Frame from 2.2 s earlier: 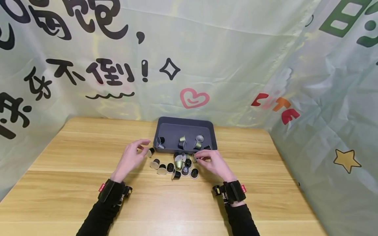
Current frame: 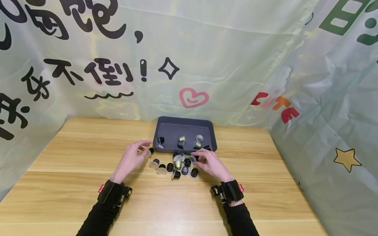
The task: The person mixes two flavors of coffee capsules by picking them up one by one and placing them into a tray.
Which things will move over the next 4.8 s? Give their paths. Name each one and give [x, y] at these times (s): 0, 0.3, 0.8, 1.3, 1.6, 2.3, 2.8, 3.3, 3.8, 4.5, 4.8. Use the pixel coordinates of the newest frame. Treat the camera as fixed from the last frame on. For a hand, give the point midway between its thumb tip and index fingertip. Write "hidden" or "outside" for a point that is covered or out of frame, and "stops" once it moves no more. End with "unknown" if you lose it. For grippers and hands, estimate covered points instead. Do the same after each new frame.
black coffee capsule: [151, 151] [150, 152] [151, 151] [144, 148] stops
left hand: [152, 147] [152, 147] [153, 149] [160, 158] [160, 158] [161, 161] [160, 165] [158, 165] [158, 166] [158, 163] [157, 162]

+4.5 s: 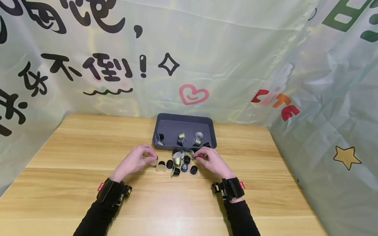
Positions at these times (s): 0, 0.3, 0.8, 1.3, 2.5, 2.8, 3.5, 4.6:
dark blue coffee capsule: [153, 161] [153, 161] [153, 160] [153, 161] [174, 138] stops
left hand: [157, 160] [157, 159] [157, 159] [157, 160] [148, 143] [145, 143] stops

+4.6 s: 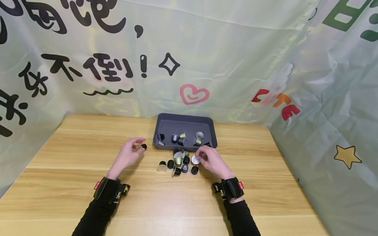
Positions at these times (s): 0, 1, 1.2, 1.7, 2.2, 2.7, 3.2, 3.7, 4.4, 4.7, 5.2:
black coffee capsule: [143, 147] [143, 146] [143, 146] [142, 151] [140, 154] [140, 153] [140, 152] [153, 138] [171, 143] stops
dark coffee capsule with silver lid: [196, 159] [191, 163] [193, 159] [195, 144] stops
left hand: [146, 145] [146, 146] [147, 147] [149, 154] [147, 159] [148, 157] [149, 153] [161, 139] [168, 133] [151, 140] [149, 146]
right hand: [201, 160] [196, 163] [197, 160] [209, 143] [217, 141] [222, 141] [227, 143] [225, 146] [225, 146] [223, 147] [220, 150]

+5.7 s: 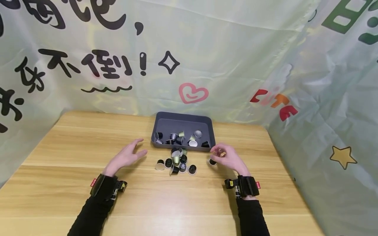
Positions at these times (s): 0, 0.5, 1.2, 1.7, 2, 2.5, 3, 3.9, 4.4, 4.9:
black coffee capsule: [213, 161] [213, 160] [213, 160] [214, 158] [214, 149] [204, 129] [196, 132] [195, 137] stops
right hand: [214, 156] [213, 160] [214, 163] [215, 160] [215, 152] [205, 130] [197, 133] [198, 133] [203, 141] [203, 141]

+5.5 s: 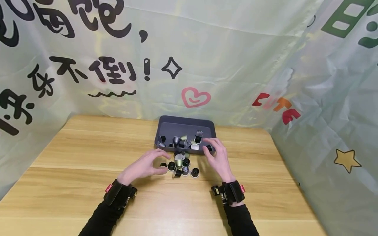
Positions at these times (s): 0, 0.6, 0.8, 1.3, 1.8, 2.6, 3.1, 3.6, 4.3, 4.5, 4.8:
black coffee capsule: [163, 167] [163, 168] [161, 169] [158, 171] [158, 166] [158, 154] [158, 148] [156, 147] stops
left hand: [170, 166] [168, 172] [167, 174] [165, 176] [165, 168] [166, 155] [165, 149] [163, 148] stops
right hand: [207, 144] [206, 145] [206, 145] [205, 146] [205, 146] [205, 146] [205, 147] [203, 148] [202, 149] stops

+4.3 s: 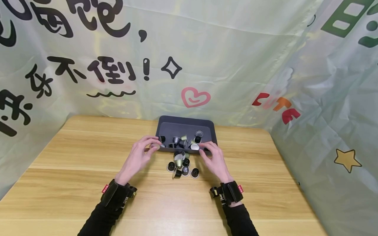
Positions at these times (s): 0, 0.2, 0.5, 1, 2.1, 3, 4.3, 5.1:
black coffee capsule: [155, 146] [155, 146] [154, 146] [155, 146] [159, 152] stops
right hand: [202, 149] [202, 149] [201, 151] [200, 151] [197, 156] stops

